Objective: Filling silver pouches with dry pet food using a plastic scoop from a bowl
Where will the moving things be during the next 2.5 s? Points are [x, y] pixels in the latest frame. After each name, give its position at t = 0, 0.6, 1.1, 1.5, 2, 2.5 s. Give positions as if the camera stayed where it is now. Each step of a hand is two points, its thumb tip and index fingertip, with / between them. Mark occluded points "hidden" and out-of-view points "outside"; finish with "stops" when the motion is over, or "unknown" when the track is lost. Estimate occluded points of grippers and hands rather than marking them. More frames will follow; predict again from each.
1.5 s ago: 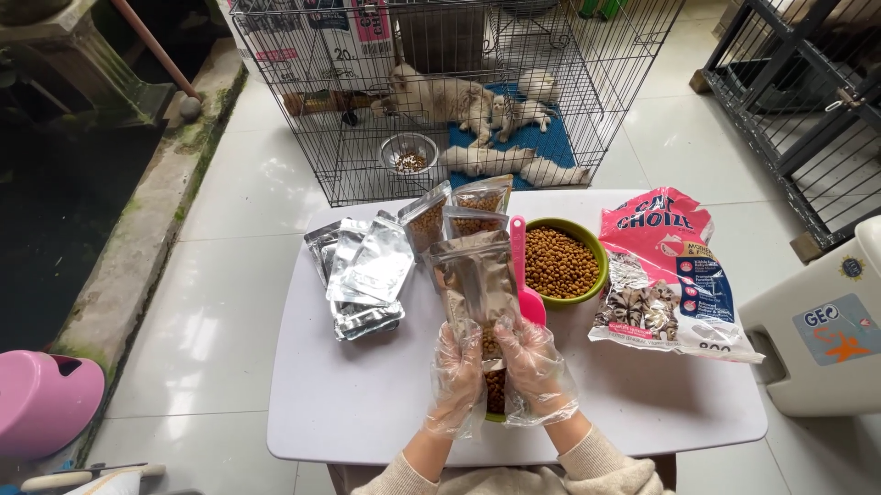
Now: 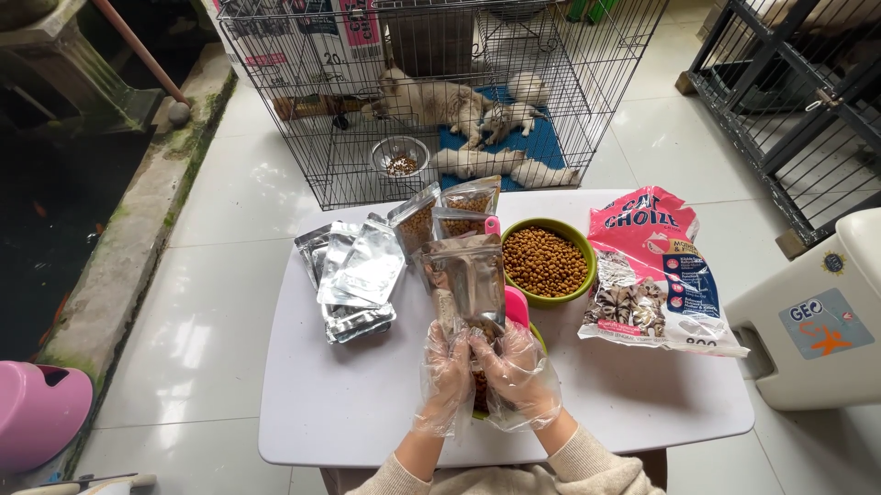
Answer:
left hand: [462, 332]/[454, 310] [463, 331]/[457, 308] [437, 331]/[464, 317] [441, 330]/[469, 330] [458, 335]/[456, 316] [439, 327]/[473, 317]
right hand: [486, 328]/[470, 291] [475, 332]/[471, 298] [476, 341]/[480, 314] [479, 334]/[477, 317] [500, 333]/[496, 318] [497, 329]/[490, 313]

